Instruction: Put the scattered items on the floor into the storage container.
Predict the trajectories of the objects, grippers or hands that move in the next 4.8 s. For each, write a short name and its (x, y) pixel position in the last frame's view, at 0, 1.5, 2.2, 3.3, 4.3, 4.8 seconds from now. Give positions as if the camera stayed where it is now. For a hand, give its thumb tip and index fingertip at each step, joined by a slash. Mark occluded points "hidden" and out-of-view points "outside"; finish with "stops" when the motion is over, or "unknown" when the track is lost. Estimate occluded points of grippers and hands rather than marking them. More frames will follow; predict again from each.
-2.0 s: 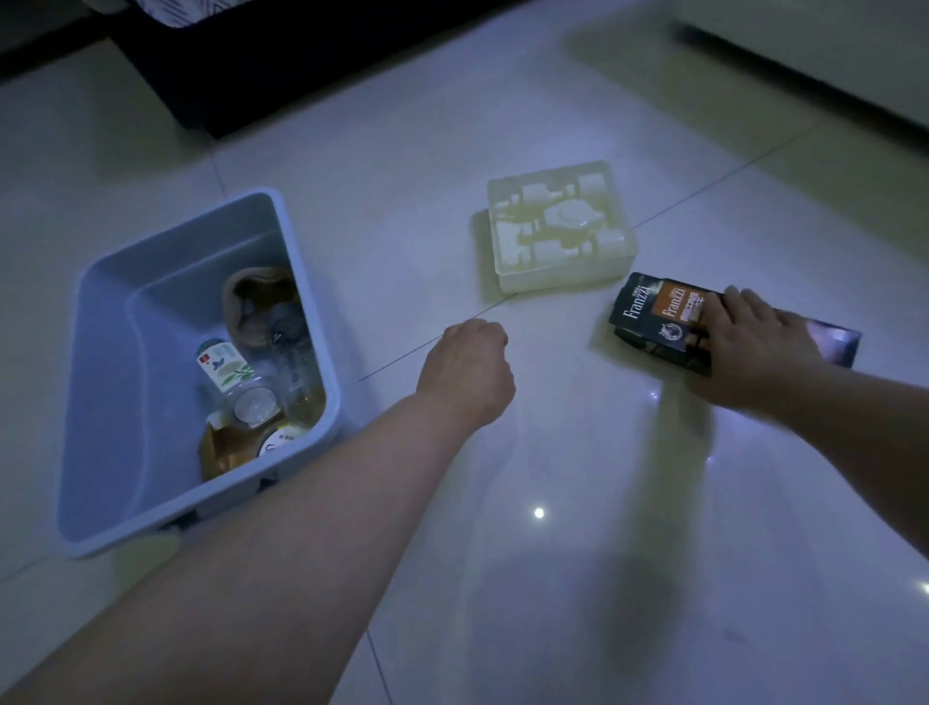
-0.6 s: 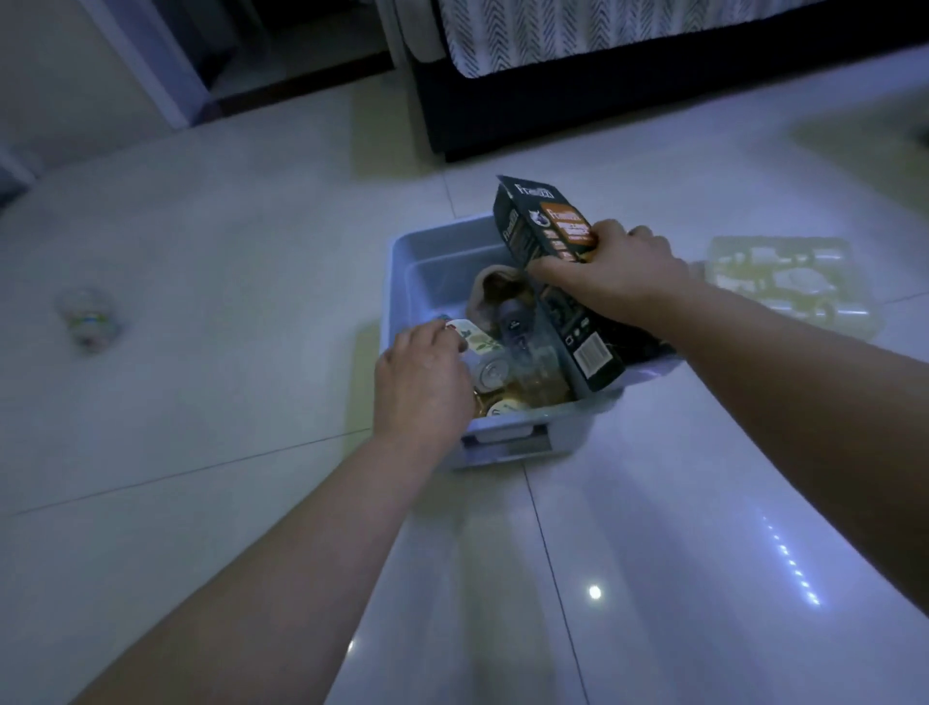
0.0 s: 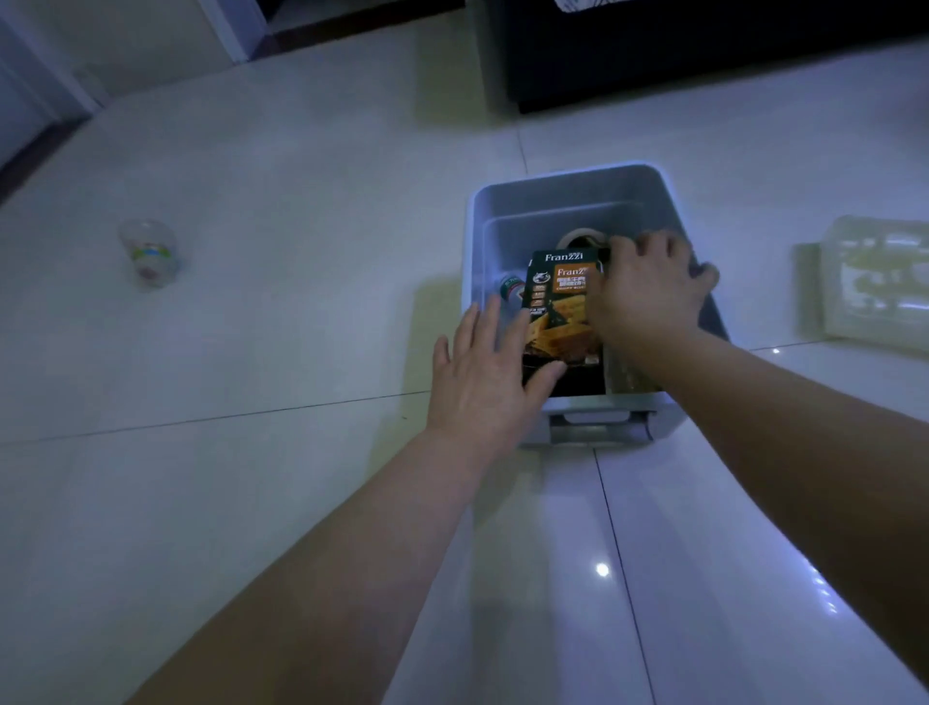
blue plastic storage container: (588, 298) (588, 298) (588, 298) (588, 298) (539, 128) (405, 133)
dark Franzzi cookie box: (563, 320) (563, 320) (563, 320) (517, 256) (210, 192) (210, 192)
white molded plastic tray: (883, 283) (883, 283) (908, 301) (635, 112) (251, 129) (251, 129)
left hand: (556, 357)/(520, 302) (671, 157)/(633, 161) (695, 136)/(641, 147) (535, 109)/(514, 116) (449, 196)/(436, 173) (352, 205)/(334, 192)
right hand: (595, 266)/(620, 244) (711, 159)/(694, 133) (828, 246)/(826, 237) (652, 146)/(620, 109) (528, 224)/(534, 233) (425, 199)/(424, 210)

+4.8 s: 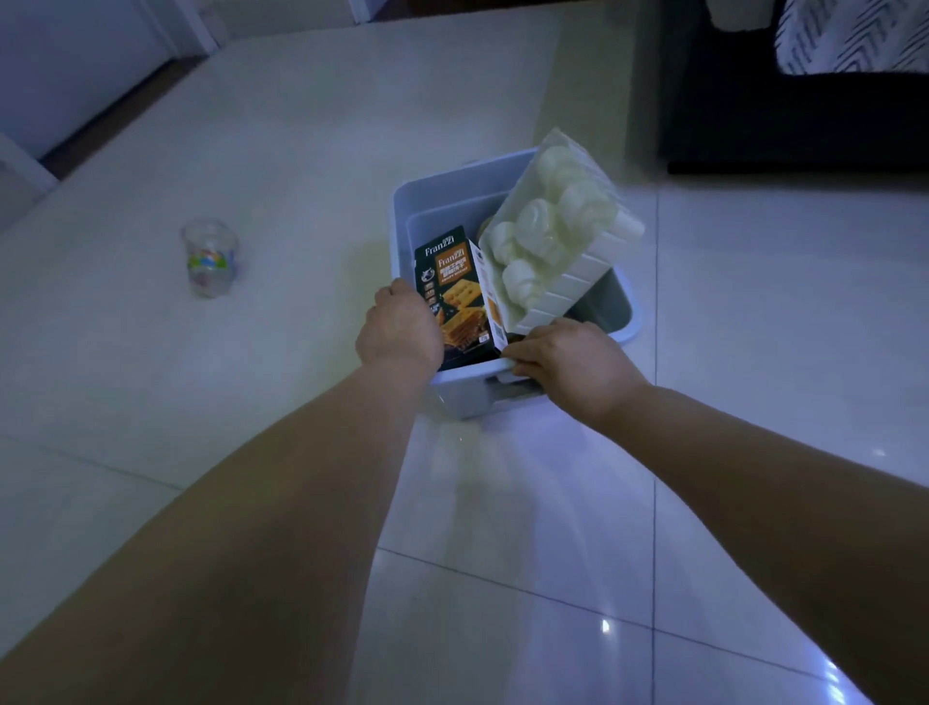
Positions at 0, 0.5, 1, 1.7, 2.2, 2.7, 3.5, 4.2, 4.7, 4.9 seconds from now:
blue plastic storage container: (508, 276) (396, 218) (375, 170) (319, 138) (281, 142) (273, 140) (277, 142) (284, 151) stops
clear plastic cup with colorful print: (209, 257) (209, 257) (209, 257) (209, 257) (209, 249) (211, 257) (140, 128) (186, 95) (191, 104) (203, 94)
left hand: (417, 322)/(400, 295) (322, 279)/(308, 231) (307, 229)/(298, 213) (235, 183)/(237, 189) (217, 244)/(169, 247) (231, 279)/(196, 288) (189, 174)/(175, 189) (239, 148)/(217, 174) (225, 169)/(211, 181) (225, 178)/(219, 189)
right hand: (512, 354)/(508, 356) (406, 290)/(411, 292) (392, 234)/(390, 239) (332, 198)/(323, 197) (300, 200)/(298, 203) (288, 195)/(294, 205) (285, 190)/(292, 195) (320, 166)/(315, 178) (362, 154)/(372, 150) (361, 162)/(374, 154)

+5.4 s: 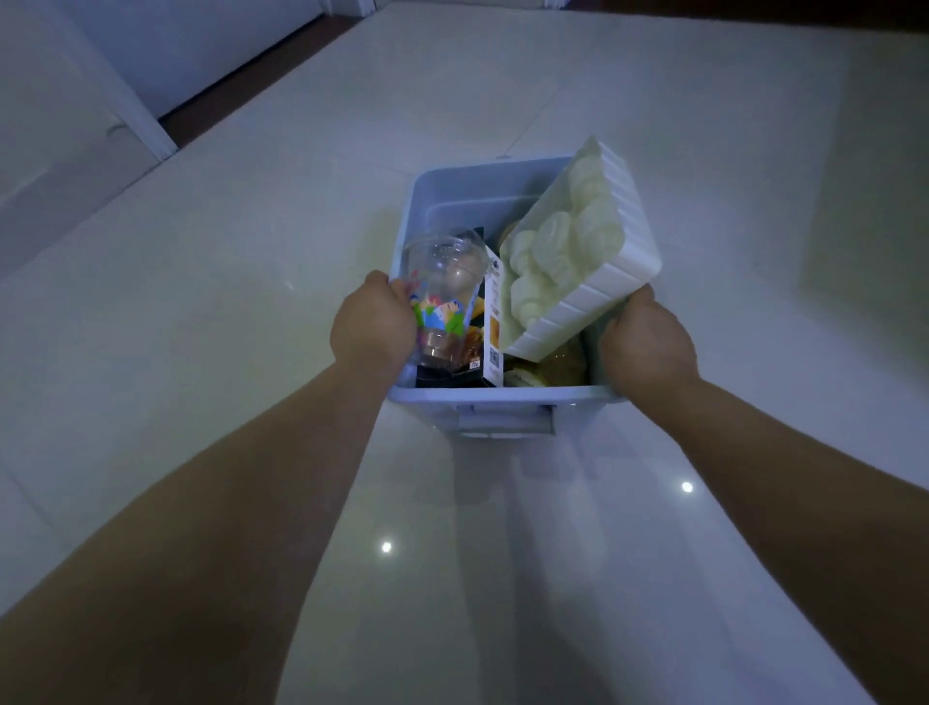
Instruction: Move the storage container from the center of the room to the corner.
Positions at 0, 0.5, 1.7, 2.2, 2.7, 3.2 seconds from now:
blue plastic storage container: (508, 288) (546, 338) hidden hidden hidden hidden
left hand: (392, 276)/(386, 296) (415, 359)/(393, 377) unknown
right hand: (625, 314)/(634, 295) (676, 405)/(689, 379) unknown

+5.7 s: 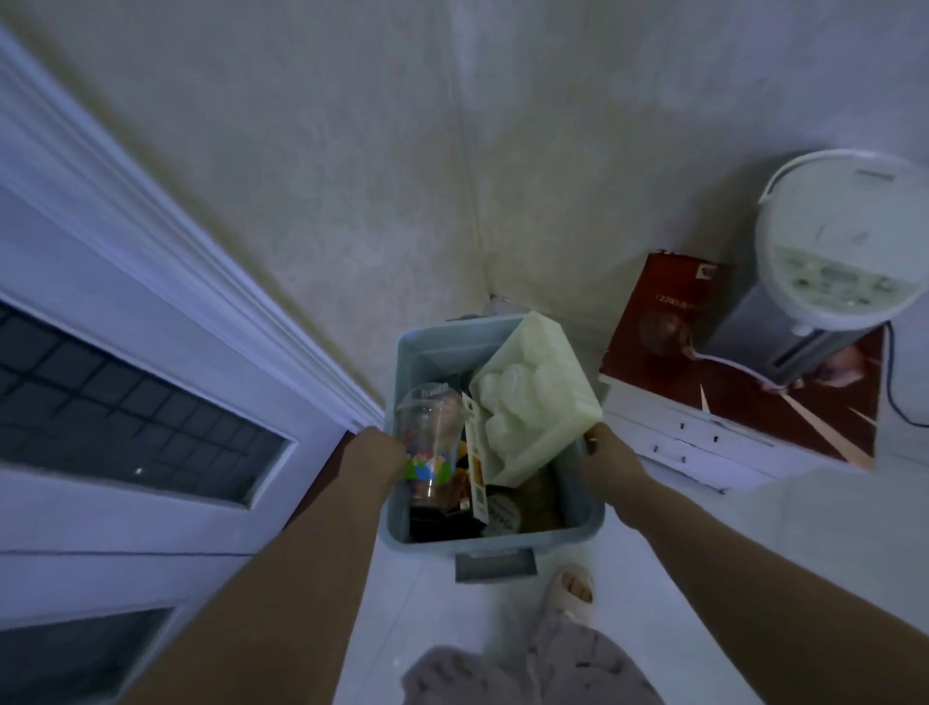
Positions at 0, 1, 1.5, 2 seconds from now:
blue plastic storage container: (491, 436) (507, 375) (522, 378) (518, 374)
left hand: (395, 438)/(383, 444) (457, 370)/(451, 372) (477, 375)/(474, 375) (479, 377)/(473, 373)

